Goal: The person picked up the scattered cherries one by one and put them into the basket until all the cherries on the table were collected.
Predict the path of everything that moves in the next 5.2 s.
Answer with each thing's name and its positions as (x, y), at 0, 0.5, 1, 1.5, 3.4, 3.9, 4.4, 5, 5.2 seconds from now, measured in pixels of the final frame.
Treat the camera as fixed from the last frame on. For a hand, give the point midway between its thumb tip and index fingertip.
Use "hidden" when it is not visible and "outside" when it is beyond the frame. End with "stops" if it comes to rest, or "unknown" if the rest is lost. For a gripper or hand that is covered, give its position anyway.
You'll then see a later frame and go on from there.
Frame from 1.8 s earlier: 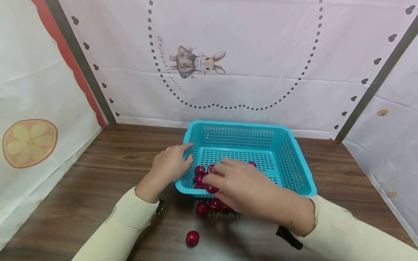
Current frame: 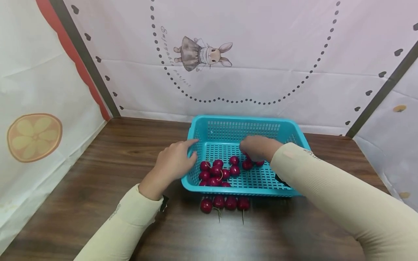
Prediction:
dark red cherry: hidden hidden hidden hidden hidden hidden hidden (221, 213) (232, 180)
right hand: (239, 157) (234, 153) (228, 150) (202, 208) unknown

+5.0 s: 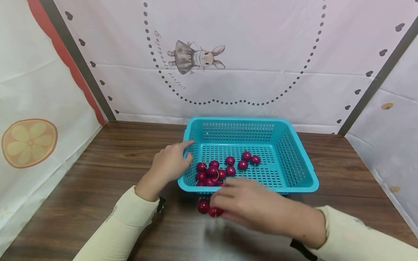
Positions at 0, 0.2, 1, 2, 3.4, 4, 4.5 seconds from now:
dark red cherry: (216, 211) (226, 178) (231, 136) (238, 152) (239, 157) stops
right hand: (205, 214) (213, 184) (221, 141) (228, 153) (225, 160) (216, 216) (227, 214)

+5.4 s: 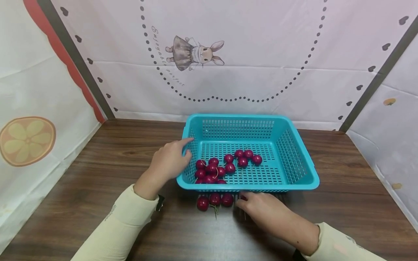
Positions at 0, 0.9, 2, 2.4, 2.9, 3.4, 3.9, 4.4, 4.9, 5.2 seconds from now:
dark red cherry: (243, 199) (243, 215) (242, 152) (237, 151) (231, 150) (228, 154) (229, 156) (236, 163) stops
right hand: (233, 205) (233, 227) (227, 161) (224, 156) (224, 157) (223, 158) (224, 160) (222, 157) (220, 171) (216, 203)

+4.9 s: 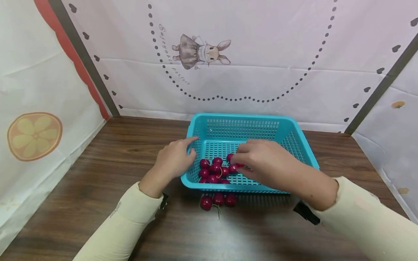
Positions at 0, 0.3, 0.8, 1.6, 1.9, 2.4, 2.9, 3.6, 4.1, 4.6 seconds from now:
dark red cherry: (231, 200) (231, 200) (231, 200) hidden hidden hidden hidden hidden (236, 214) (248, 170)
right hand: (226, 171) (221, 203) (217, 217) (222, 206) (223, 203) (223, 204) (224, 206) (221, 216) (223, 222) (233, 175)

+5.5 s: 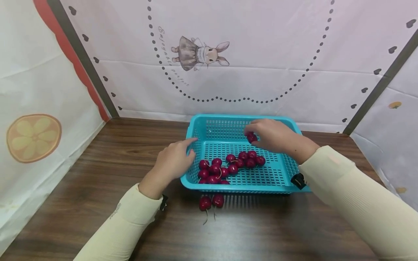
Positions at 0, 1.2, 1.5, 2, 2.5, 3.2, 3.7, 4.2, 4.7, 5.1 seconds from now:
dark red cherry: (251, 137) (248, 154) (249, 155) (253, 156) stops
right hand: (239, 143) (238, 156) (238, 157) (233, 151) (225, 164) (206, 225) (208, 214) (213, 211) (217, 211) (218, 215)

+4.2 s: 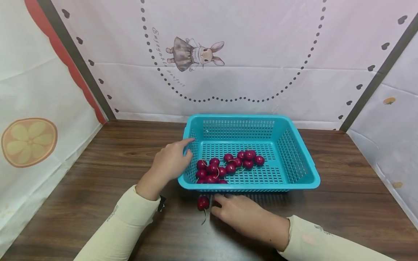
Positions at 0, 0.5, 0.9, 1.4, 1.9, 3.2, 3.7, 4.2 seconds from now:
dark red cherry: hidden hidden hidden (224, 214) (230, 179) (238, 138) (234, 146) (231, 151)
right hand: (210, 211) (215, 211) (216, 215) (211, 223) (215, 194) (226, 144) (224, 148) (224, 153)

